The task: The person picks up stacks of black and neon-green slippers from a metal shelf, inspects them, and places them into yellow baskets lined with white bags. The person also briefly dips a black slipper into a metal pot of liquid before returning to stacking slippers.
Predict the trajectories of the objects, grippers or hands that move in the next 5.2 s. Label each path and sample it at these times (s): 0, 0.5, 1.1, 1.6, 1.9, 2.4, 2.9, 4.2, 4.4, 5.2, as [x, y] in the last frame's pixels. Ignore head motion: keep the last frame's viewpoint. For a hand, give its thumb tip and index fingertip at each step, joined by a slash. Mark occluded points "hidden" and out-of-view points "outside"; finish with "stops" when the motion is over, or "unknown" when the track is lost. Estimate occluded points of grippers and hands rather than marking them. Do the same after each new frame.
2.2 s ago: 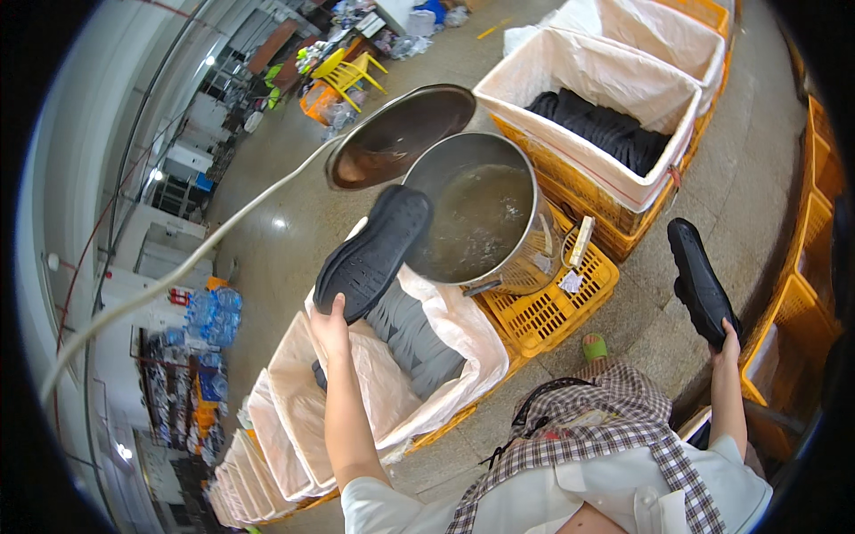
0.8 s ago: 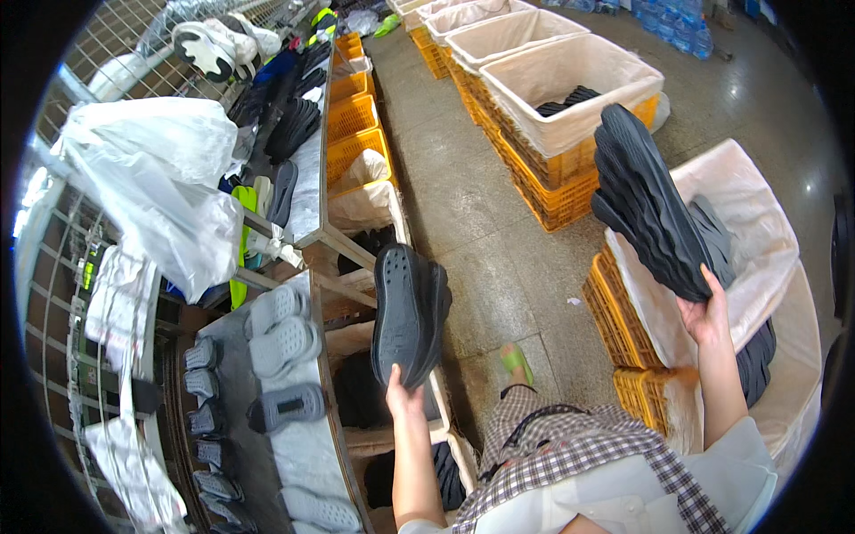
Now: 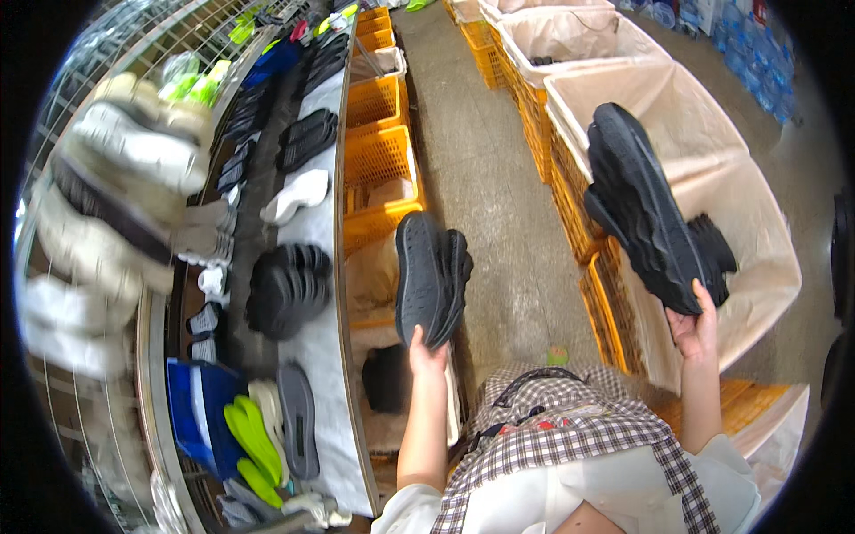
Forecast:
stack of black slipper soles: [430, 280] [409, 143] [406, 55] [382, 50] [377, 61] [401, 46] [457, 46] [450, 58] [449, 58] [413, 53]
stack of black slipper soles: [645, 211] [529, 63] [471, 10] [415, 16] [386, 36] [371, 58] [349, 73] [361, 94] stops
left hand: [415, 324]/[424, 321] [396, 170]/[404, 174] [396, 66]/[401, 73] [379, 56]/[381, 63] [377, 63]/[379, 71] [416, 33]/[427, 41] [459, 27]/[468, 28] [446, 38]/[454, 39] [446, 38]/[455, 39] [423, 33]/[432, 38]
right hand: [697, 281]/[687, 278] [568, 79]/[564, 86] [490, 7]/[491, 14] [431, 5]/[433, 10] [393, 22]/[398, 27] [365, 47]/[368, 49] [340, 66]/[334, 68] [368, 101]/[367, 108] [362, 98]/[357, 107] [417, 34]/[414, 45]

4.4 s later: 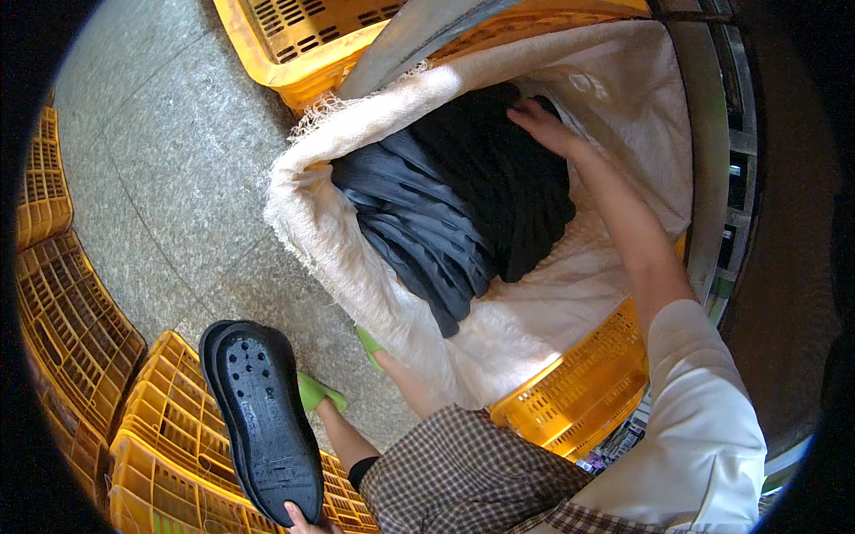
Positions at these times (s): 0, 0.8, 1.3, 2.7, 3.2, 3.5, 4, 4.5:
stack of black slipper soles: [262, 419] [332, 404] [614, 192] hidden hidden hidden hidden hidden
stack of neon-green slipper soles: [807, 285] [807, 285] [807, 285] [807, 285] [807, 285] [801, 305] [789, 339] [774, 371]
single neon-green slipper sole: [768, 426] [768, 426] [768, 426] [768, 426] [768, 426] [768, 426] [775, 384] [803, 409]
left hand: [287, 501]/[277, 496] [355, 527]/[311, 502] [406, 469]/[384, 450] outside/[285, 524] outside outside [711, 479]/[741, 441] [727, 494]/[770, 460]
right hand: [504, 120]/[508, 112] [364, 528]/[372, 454] [603, 255]/[645, 238] unknown

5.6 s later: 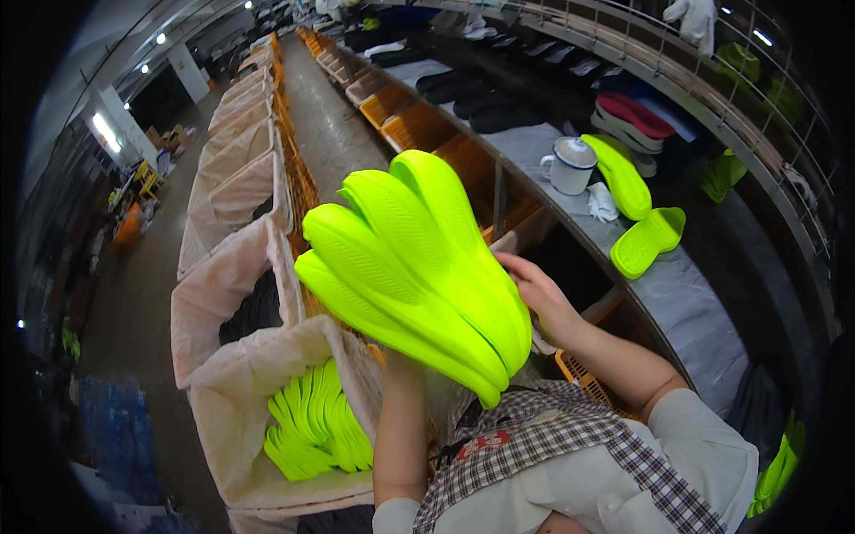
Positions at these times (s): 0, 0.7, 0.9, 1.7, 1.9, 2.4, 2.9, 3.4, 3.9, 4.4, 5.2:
stack of neon-green slipper soles: [417, 274] [462, 343] [468, 343] [449, 318] [451, 313] [450, 313] [461, 307] [484, 311] [509, 318] [513, 320] [527, 301]
left hand: [388, 310]/[402, 280] [434, 329]/[462, 324] [441, 330]/[469, 327] [423, 324]/[447, 300] [425, 318]/[449, 294] [426, 314]/[445, 291] [431, 315]/[445, 290] [462, 339]/[463, 311] [474, 374]/[464, 322] [474, 375]/[466, 325] [470, 332]/[424, 295]
right hand: [513, 288]/[499, 262] [488, 313]/[473, 336] [496, 316]/[480, 337] [509, 328]/[509, 293] [528, 326]/[511, 292] [528, 343]/[516, 302] [509, 359]/[516, 297] [514, 359]/[512, 290] [514, 364]/[507, 290] [512, 363]/[500, 308] [521, 335]/[514, 295]

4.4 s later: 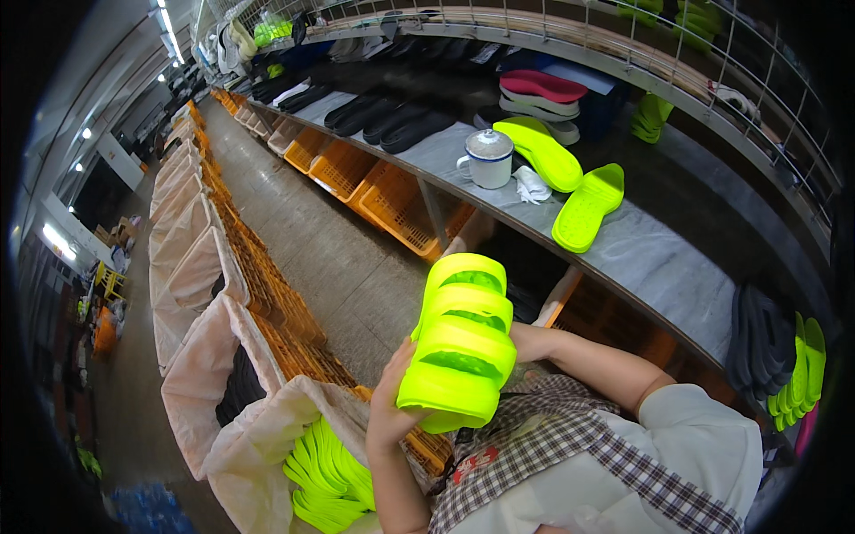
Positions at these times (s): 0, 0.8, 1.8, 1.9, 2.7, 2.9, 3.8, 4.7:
stack of neon-green slipper soles: [458, 342] [467, 318] [429, 352] [430, 353] [437, 358] [441, 358] [442, 364] [434, 357]
left hand: [443, 401]/[421, 354] [424, 362]/[368, 341] [393, 371]/[405, 348] [392, 371]/[407, 349] [357, 378]/[399, 345] [352, 381]/[399, 345] [398, 372]/[405, 353] [368, 379]/[394, 339]
right hand: [480, 376]/[451, 327] [479, 348]/[460, 311] [497, 322]/[474, 314] [496, 321]/[473, 313] [485, 323]/[462, 317] [485, 321]/[463, 318] [486, 332]/[466, 319] [504, 328]/[472, 325]

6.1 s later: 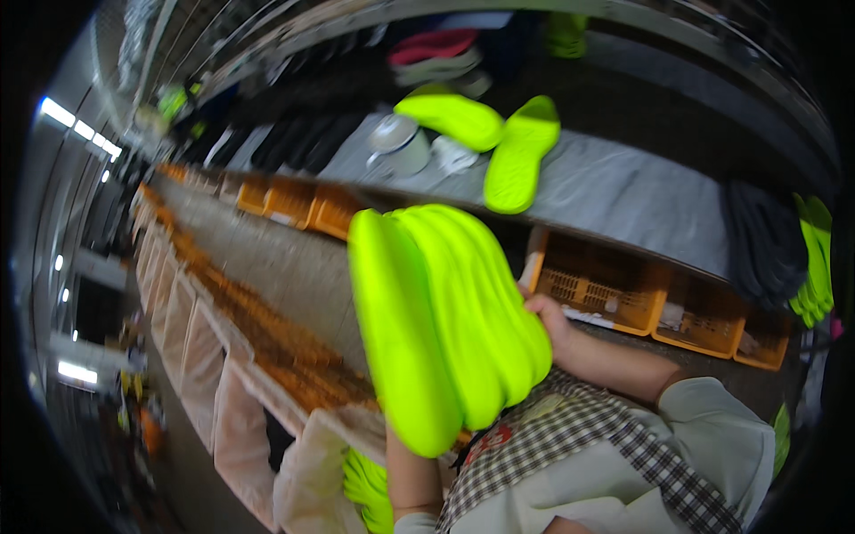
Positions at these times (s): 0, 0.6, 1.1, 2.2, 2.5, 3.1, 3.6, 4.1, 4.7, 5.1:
stack of neon-green slipper soles: [445, 320] [579, 183] [583, 166] stops
stack of neon-green slipper soles: [566, 35] hidden hidden hidden [651, 80] [589, 49] [446, 113] [326, 310] [359, 354] [366, 355]
single neon-green slipper sole: [452, 117] [452, 117] [452, 117] [401, 100] [445, 104] [445, 117] stops
left hand: [397, 322]/[410, 308] [582, 163]/[577, 146] [558, 143]/[542, 130] [417, 117]/[392, 104] [497, 130]/[484, 107] [494, 165]/[475, 131] [426, 244]/[389, 212] [323, 342]/[316, 311] [343, 377]/[354, 343] [350, 378]/[365, 342]
right hand: [528, 304]/[492, 286] [607, 213]/[605, 192] [639, 152]/[637, 139] [650, 67]/[643, 68] [683, 78]/[667, 76] [646, 65]/[614, 66] [510, 142]/[492, 155] [442, 359]/[441, 275] [428, 363]/[411, 315] [430, 357]/[425, 312]

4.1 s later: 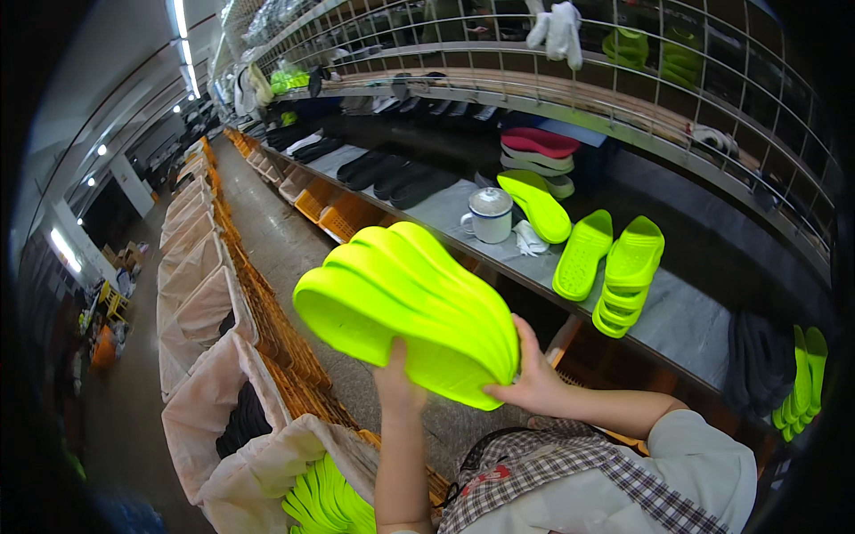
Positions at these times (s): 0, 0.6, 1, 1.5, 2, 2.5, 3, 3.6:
stack of neon-green slipper soles: [412, 312] [420, 361] [425, 364] [428, 361] [449, 360] [470, 362] [482, 366] [452, 380]
left hand: [402, 336]/[395, 312] [386, 380]/[408, 355] [393, 383]/[416, 358] [399, 385]/[419, 358] [422, 382]/[434, 356] [445, 399]/[452, 373] [456, 409]/[459, 382] [417, 388]/[435, 372]
right hand: [490, 387]/[514, 317] [487, 380]/[477, 343] [490, 376]/[486, 345] [501, 396]/[494, 343] [510, 397]/[506, 349] [522, 403]/[511, 336] [522, 403]/[504, 340] [512, 364]/[498, 349]

